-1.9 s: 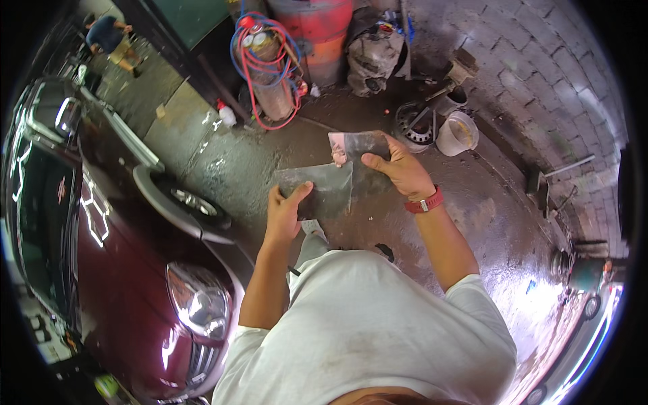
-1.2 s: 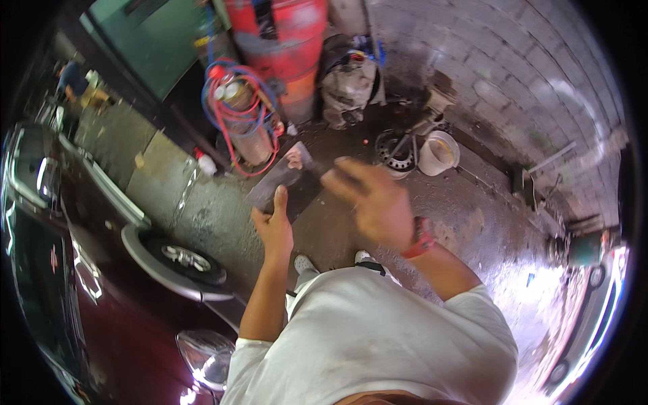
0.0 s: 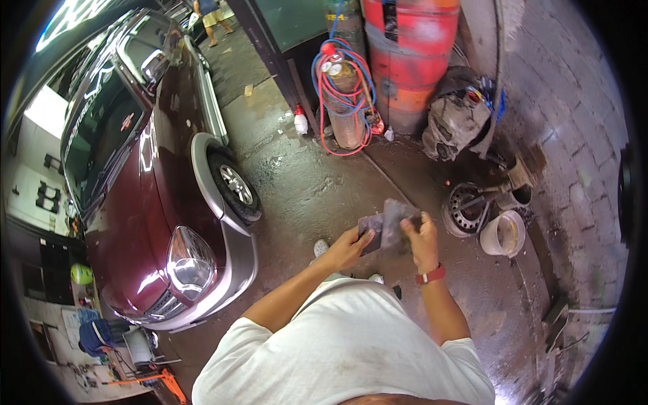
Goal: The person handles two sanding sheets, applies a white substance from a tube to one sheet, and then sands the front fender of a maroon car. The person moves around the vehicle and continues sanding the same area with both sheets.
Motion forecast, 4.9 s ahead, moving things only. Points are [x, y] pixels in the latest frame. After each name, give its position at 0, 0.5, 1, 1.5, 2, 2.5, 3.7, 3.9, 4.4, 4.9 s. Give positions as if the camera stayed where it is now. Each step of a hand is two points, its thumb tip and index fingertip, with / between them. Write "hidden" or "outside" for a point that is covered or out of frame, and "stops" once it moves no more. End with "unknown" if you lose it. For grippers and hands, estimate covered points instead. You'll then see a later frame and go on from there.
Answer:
thin gray rectangular sheet: [372, 232] [288, 168] [220, 149] [212, 111] [205, 78] [206, 60] [211, 42] [209, 44] [233, 52] [240, 63]
thin gray rectangular sheet: [399, 223] [312, 152] [226, 146] [226, 97] [218, 77] [213, 56] [206, 33] [217, 42] [226, 53] [233, 68]
left hand: [374, 233]/[379, 233] [286, 170]/[289, 160] [212, 139]/[224, 135] [211, 109]/[216, 111] [206, 74]/[213, 79] [208, 56]/[212, 59] [212, 41]/[214, 45] [210, 43]/[212, 47] [233, 52]/[234, 55] [242, 61]/[244, 66]
right hand: [403, 219]/[411, 214] [315, 146]/[316, 142] [222, 138]/[227, 140] [225, 88]/[227, 93] [217, 71]/[223, 72] [212, 53]/[214, 53] [211, 30]/[205, 32] [218, 42]/[213, 45] [223, 52]/[221, 56] [228, 68]/[228, 71]

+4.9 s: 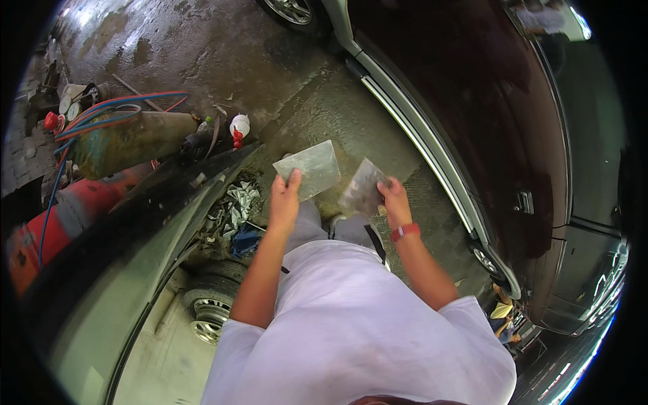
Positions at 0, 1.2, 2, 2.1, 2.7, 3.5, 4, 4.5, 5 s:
thin gray rectangular sheet: [309, 170] [304, 158] [294, 162] [294, 161] [293, 162] [265, 90] [327, 165] [433, 255] [460, 314]
thin gray rectangular sheet: [366, 187] [319, 165] [310, 168] [310, 167] [308, 167] [330, 77] [375, 163] [447, 269] [447, 328]
left hand: [296, 169]/[299, 164] [303, 169]/[306, 172] [295, 174]/[298, 173] [295, 174]/[298, 173] [294, 172]/[298, 172] [266, 105]/[249, 93] [338, 178]/[345, 154] [436, 271]/[439, 253] [459, 323]/[460, 305]
right hand: [378, 184]/[379, 179] [335, 51]/[339, 46] outside outside outside [344, 74]/[341, 66] [395, 150]/[405, 141] [460, 265]/[466, 260] [455, 331]/[456, 320]

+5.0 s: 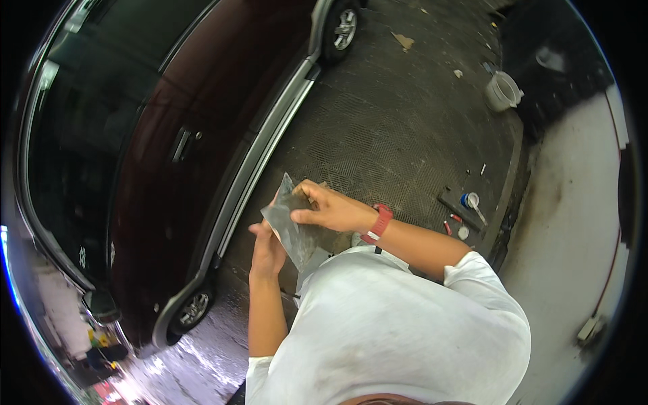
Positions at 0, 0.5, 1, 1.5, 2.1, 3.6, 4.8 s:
thin gray rectangular sheet: [285, 197] [371, 126] [394, 96] [412, 72] [436, 67] [425, 82] [417, 50]
thin gray rectangular sheet: [295, 229] [417, 132] [414, 96] [434, 90] [466, 79] [431, 56] [451, 71]
left hand: [277, 218]/[280, 196] [373, 129]/[377, 131] [409, 101]/[402, 110] [409, 70]/[411, 71] [440, 70]/[435, 78] [424, 67]/[420, 70] [420, 57]/[422, 52]
right hand: [293, 214]/[295, 200] [429, 123]/[431, 125] [417, 88]/[425, 88] [438, 80]/[431, 84] [470, 71]/[474, 76] [438, 69]/[434, 76] [459, 62]/[466, 68]

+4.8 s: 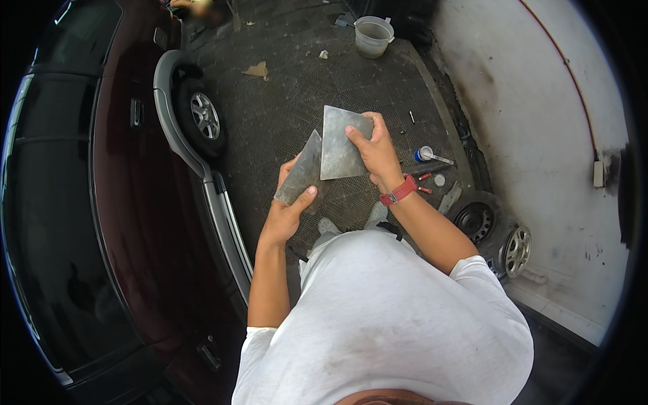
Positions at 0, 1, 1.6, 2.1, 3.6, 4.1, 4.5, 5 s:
thin gray rectangular sheet: [302, 170] [307, 179] [306, 173] [305, 163] [380, 60] [366, 11] [397, 8] outside
thin gray rectangular sheet: [345, 143] [341, 151] [342, 173] [310, 200] [406, 83] [408, 44] [384, 19] [400, 7]
left hand: [314, 186]/[305, 157] [301, 179]/[314, 164] [321, 180]/[327, 175] [305, 182]/[308, 165] [378, 54]/[372, 53] [364, 4]/[363, 4] [388, 5]/[386, 13] outside/[399, 8]
right hand: [346, 127]/[355, 118] [335, 148]/[337, 138] [350, 152]/[356, 139] [319, 185]/[321, 167] [414, 79]/[408, 70] [410, 44]/[408, 47] [395, 17]/[399, 19] [414, 17]/[414, 21]

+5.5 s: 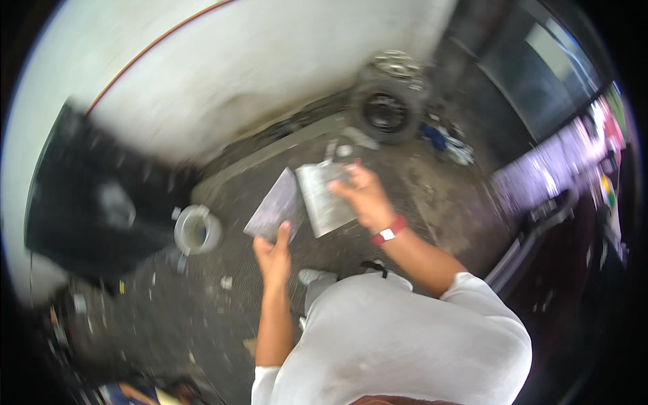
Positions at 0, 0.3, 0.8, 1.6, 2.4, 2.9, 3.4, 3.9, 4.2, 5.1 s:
thin gray rectangular sheet: [275, 209] [343, 209] hidden hidden [443, 175] [442, 179] [436, 203] [437, 206] [430, 209] [424, 221]
thin gray rectangular sheet: [327, 196] [371, 209] [424, 216] [438, 184] [458, 195] [456, 191] [459, 195] [464, 181] [464, 188] [464, 189]
left hand: [286, 221]/[278, 215] [356, 213]/[343, 206] [424, 197]/[410, 177] [426, 175]/[421, 175] [451, 189]/[443, 184] [452, 197]/[443, 174] [455, 216]/[448, 199] [449, 225]/[437, 196] [443, 227]/[430, 206] [427, 217]/[417, 204]
right hand: [332, 179]/[335, 163] [384, 187]/[387, 179] [438, 205]/[419, 189] [450, 182]/[441, 179] [468, 181]/[469, 174] [467, 178]/[467, 172] [463, 192]/[463, 179] [471, 170]/[469, 161] [469, 177]/[468, 166] [471, 187]/[464, 174]

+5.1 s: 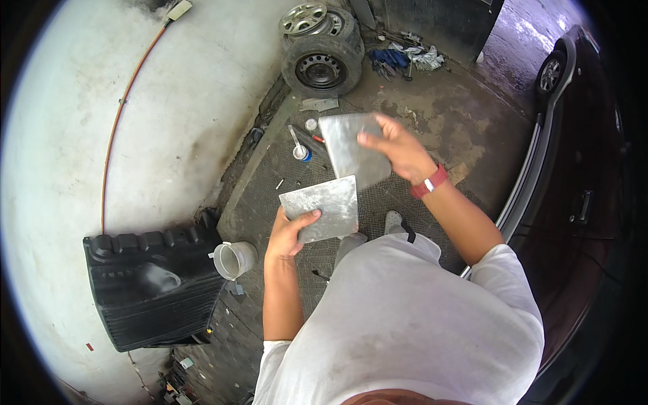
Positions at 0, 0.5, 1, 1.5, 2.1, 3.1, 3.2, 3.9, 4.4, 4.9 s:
thin gray rectangular sheet: [322, 209] [317, 189] [355, 213] [312, 185] [320, 187] [317, 203] [321, 201] [325, 202] [321, 211] [327, 198]
thin gray rectangular sheet: [354, 149] [339, 157] [326, 165] [365, 176] [345, 170] [344, 185] [350, 171] [356, 172] [363, 182] [365, 176]
left hand: [315, 208]/[311, 192] [331, 203]/[328, 197] [344, 208]/[342, 200] [307, 190]/[309, 184] [324, 191]/[333, 187] [330, 195]/[329, 186] [324, 195]/[329, 185] [336, 206]/[338, 200] [314, 210]/[315, 203] [327, 207]/[321, 198]
right hand: [358, 144]/[351, 127] [359, 192]/[340, 177] [337, 179]/[345, 181] [368, 162]/[371, 148] [350, 159]/[351, 145] [348, 176]/[349, 158] [352, 167]/[352, 153] [357, 167]/[360, 152] [368, 172]/[360, 161] [373, 186]/[358, 167]

